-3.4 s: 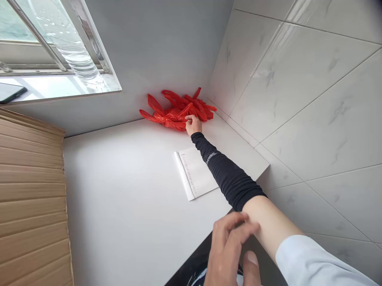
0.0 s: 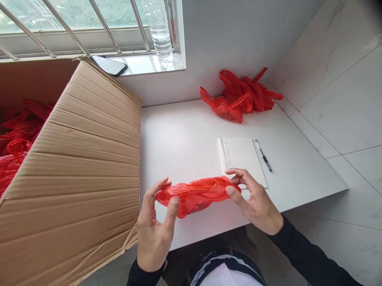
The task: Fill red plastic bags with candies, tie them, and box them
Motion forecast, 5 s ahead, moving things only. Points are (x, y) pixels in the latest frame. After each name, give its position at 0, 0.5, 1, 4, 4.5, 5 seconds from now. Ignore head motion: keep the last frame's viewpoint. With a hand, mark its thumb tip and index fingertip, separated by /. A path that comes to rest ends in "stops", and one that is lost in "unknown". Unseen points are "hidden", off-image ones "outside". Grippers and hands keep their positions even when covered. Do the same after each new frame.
red plastic bag: (196, 195) (199, 200) (200, 223) (195, 215) (195, 213) (200, 214)
left hand: (174, 197)/(170, 184) (156, 201)/(161, 193) (185, 220)/(175, 210) (175, 203)/(181, 203) (175, 200)/(181, 201) (180, 201)/(187, 201)
right hand: (229, 187)/(227, 181) (248, 184)/(255, 170) (221, 205)/(211, 201) (197, 203)/(195, 199) unknown

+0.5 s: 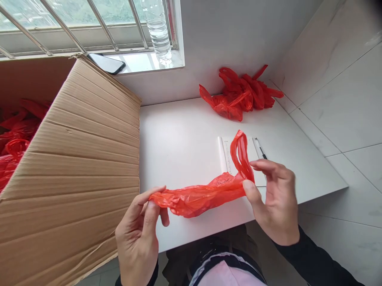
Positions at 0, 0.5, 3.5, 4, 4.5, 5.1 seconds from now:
red plastic bag: (198, 199) (199, 221) (194, 214) (194, 212) (199, 213) (206, 216)
left hand: (155, 201)/(160, 192) (184, 219)/(174, 209) (174, 202)/(180, 202) (173, 200)/(180, 200) (179, 200)/(186, 200) (180, 201)/(189, 197)
right hand: (248, 183)/(254, 168) (220, 204)/(211, 200) (196, 201)/(195, 197) unknown

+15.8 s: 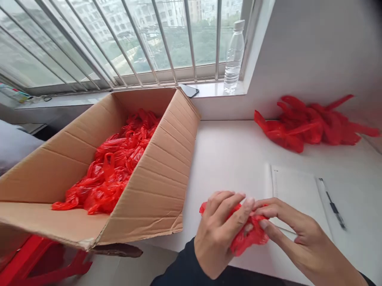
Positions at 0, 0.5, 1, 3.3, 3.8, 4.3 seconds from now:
red plastic bag: (244, 229) (240, 212) (229, 197) (247, 224) (248, 225) (248, 228)
left hand: (245, 227)/(255, 204) (229, 225)/(235, 204) (231, 212)/(241, 198) (231, 234)/(238, 229) (233, 235)/(235, 221) (228, 231)/(236, 224)
right hand: (263, 227)/(255, 221) (263, 215)/(259, 211) (243, 213)/(241, 207) unknown

